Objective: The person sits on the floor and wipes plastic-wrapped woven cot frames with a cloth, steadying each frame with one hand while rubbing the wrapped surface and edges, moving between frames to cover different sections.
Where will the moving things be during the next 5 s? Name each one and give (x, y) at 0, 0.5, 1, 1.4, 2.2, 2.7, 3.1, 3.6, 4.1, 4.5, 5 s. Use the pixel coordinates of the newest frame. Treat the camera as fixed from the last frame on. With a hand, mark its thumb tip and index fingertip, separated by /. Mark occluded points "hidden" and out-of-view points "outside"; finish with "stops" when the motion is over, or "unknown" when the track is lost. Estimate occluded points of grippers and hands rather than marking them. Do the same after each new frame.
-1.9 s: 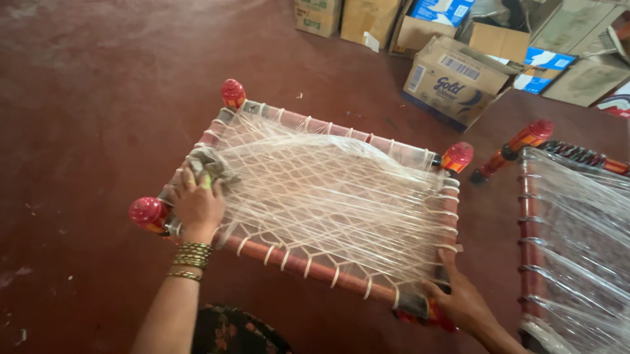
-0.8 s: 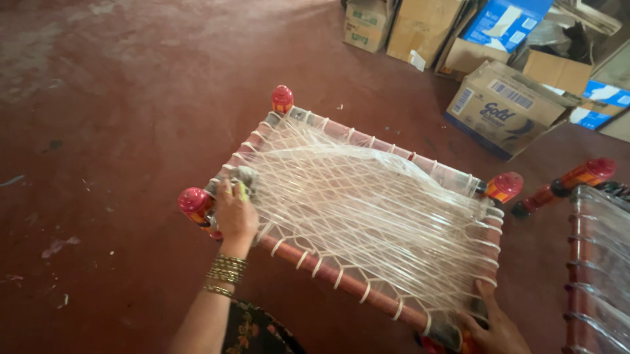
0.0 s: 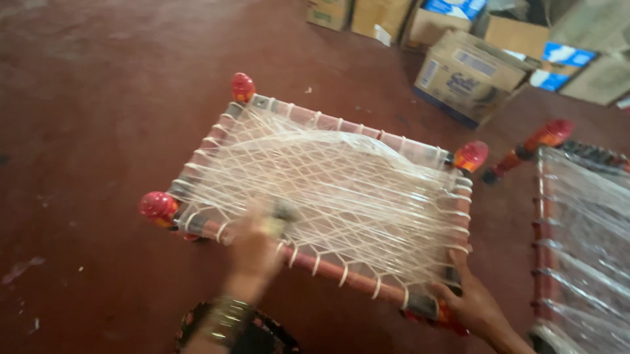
grey wiping cloth: (280, 214) (285, 215) (410, 245) (421, 268) (411, 255) (400, 241) (384, 238) (419, 266) (415, 266) (424, 282) (429, 299)
left hand: (278, 229)/(277, 221) (286, 237)/(289, 228) (394, 264)/(404, 256) (429, 291)/(434, 275) (357, 168)/(347, 140) (355, 168)/(346, 141) (348, 165)/(340, 138) stops
right hand: (435, 285)/(454, 251) (425, 278)/(446, 243) (425, 273)/(449, 240) (431, 291)/(421, 245) (429, 258)/(424, 233) (403, 270)/(418, 223) (399, 261)/(395, 222) (420, 307)/(409, 262) (410, 277)/(421, 255) (440, 278)/(447, 277) (437, 269)/(441, 272)

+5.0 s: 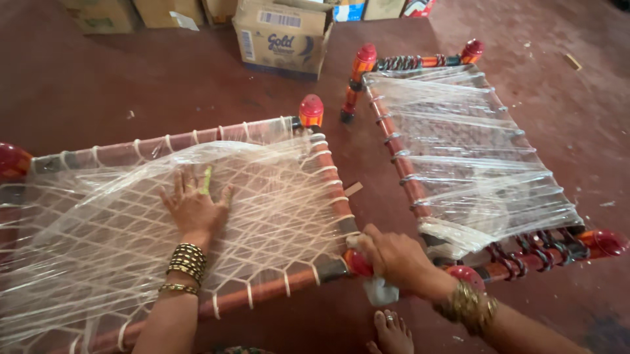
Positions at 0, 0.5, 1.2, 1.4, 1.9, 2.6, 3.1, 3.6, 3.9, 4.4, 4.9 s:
grey wiping cloth: (375, 273) (384, 306) (354, 231) (340, 236) (342, 251) (359, 250) (364, 256) (452, 265) (461, 278) (465, 313) outside
plastic-wrapped cot with dark multicoloured rope: (453, 148) (453, 148) (453, 148) (453, 148) (453, 148) (453, 148) (453, 148) (453, 148) (460, 158) (464, 174) (464, 209)
left hand: (231, 188)/(208, 165) (229, 186)/(206, 164) (228, 183)/(204, 161) (228, 182)/(204, 161) (227, 183)/(204, 162) (238, 188)/(216, 165) (274, 245)/(242, 213) (271, 256)/(244, 225) (275, 262)/(251, 232) (294, 303)/(268, 268) (282, 304)/(266, 273)
right hand: (367, 243)/(372, 241) (386, 272)/(380, 256) (342, 232)/(353, 210) (341, 243)/(351, 228) (346, 269)/(342, 262) (349, 247)/(356, 241) (358, 263)/(362, 252) (460, 257)/(467, 248) (455, 283)/(469, 276) (467, 327)/(471, 313) outside

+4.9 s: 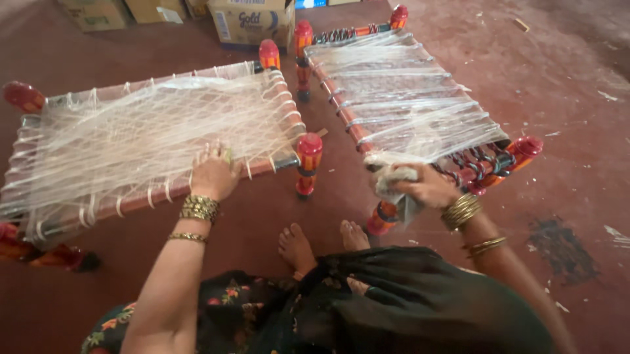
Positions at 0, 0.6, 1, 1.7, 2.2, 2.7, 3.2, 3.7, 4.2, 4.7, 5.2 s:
grey wiping cloth: (396, 185) (397, 192) (398, 198) (412, 172) (410, 180) (414, 178) (430, 171) (431, 189) (514, 153) (380, 124) (375, 93)
plastic-wrapped cot with dark multicoloured rope: (392, 96) (403, 94) (410, 99) (408, 88) (400, 90) stops
left hand: (243, 161)/(230, 141) (276, 162)/(292, 127) (331, 162)/(330, 148) (409, 188)/(424, 161) (408, 190)/(418, 161) (410, 199)/(421, 165) (412, 205)/(415, 169) (405, 229)/(407, 186) (401, 222)/(425, 179) (399, 205)/(413, 184) (405, 191)/(415, 186)
right hand: (394, 190)/(386, 183) (401, 192)/(385, 185) (385, 192)/(379, 184) (399, 185)/(403, 150) (395, 188)/(395, 175) (416, 166)/(413, 162) (433, 163)/(433, 165) (440, 172)/(433, 176) (519, 134)/(529, 137) (382, 142)/(373, 122) (362, 105)/(362, 87)

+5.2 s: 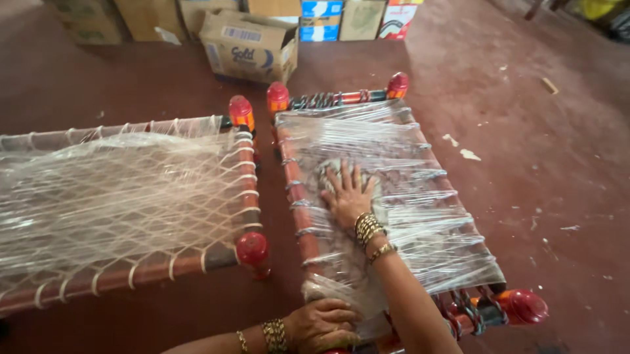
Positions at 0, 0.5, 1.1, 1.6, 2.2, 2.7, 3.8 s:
grey wiping cloth: (343, 181) (342, 199) (343, 236) (456, 297) (406, 331) (395, 326) outside
left hand: (341, 345)/(356, 339) (338, 341)/(356, 337) outside/(348, 351) outside/(347, 353) outside outside outside
right hand: (323, 195)/(329, 171) (338, 221)/(338, 197) (337, 254)/(339, 238) (453, 305)/(459, 300) (405, 345)/(403, 345) (408, 326)/(408, 326) outside

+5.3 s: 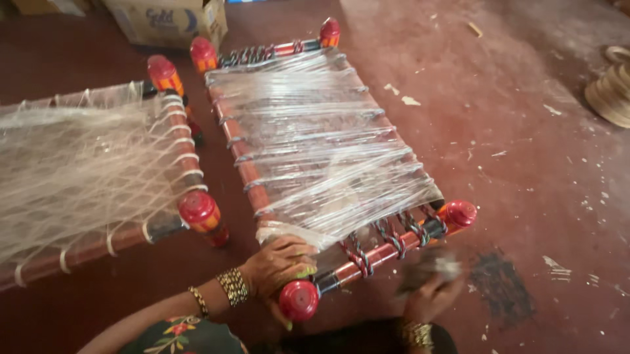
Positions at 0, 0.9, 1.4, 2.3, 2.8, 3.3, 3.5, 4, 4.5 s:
grey wiping cloth: (433, 269) (468, 221) (468, 218) (438, 244) (435, 244) (422, 246) (420, 246) (420, 270) (283, 283)
plastic-wrapped cot with dark multicoloured rope: (307, 136) (307, 136) (307, 136) (313, 142) (318, 144) (317, 142) (313, 142) (299, 140) (299, 140)
left hand: (286, 330)/(312, 268) (287, 334)/(314, 269) (287, 334)/(313, 270) (304, 282)/(316, 268) (298, 332)/(321, 271) (276, 320)/(308, 271) (273, 315)/(306, 268) (270, 325)/(296, 272) (294, 287)/(309, 269)
right hand: (439, 269)/(446, 262) (442, 231)/(455, 224) (484, 206)/(457, 195) (460, 233)/(440, 218) (444, 236)/(443, 225) (425, 232)/(437, 226) (410, 232)/(426, 228) (414, 262)/(430, 256) (258, 318)/(259, 296)

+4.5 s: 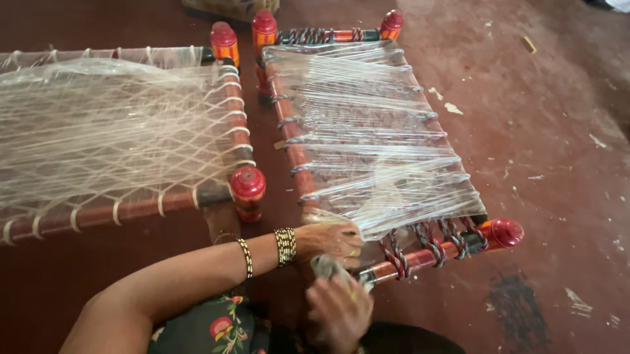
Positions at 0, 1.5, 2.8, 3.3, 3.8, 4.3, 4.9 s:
grey wiping cloth: (333, 272) (385, 270) (440, 247) (422, 297) (383, 246) (362, 246) (323, 250)
left hand: (330, 276)/(348, 262) (322, 319)/(346, 266) (315, 318)/(348, 265) (313, 318)/(346, 264) (312, 315)/(344, 263) (313, 313)/(343, 263) (323, 258)/(319, 192)
right hand: (305, 301)/(308, 281) (376, 286)/(378, 258) (433, 231)/(441, 215) (462, 261)/(432, 263) (382, 255)/(389, 247) (365, 243)/(366, 243) (319, 255)/(313, 254)

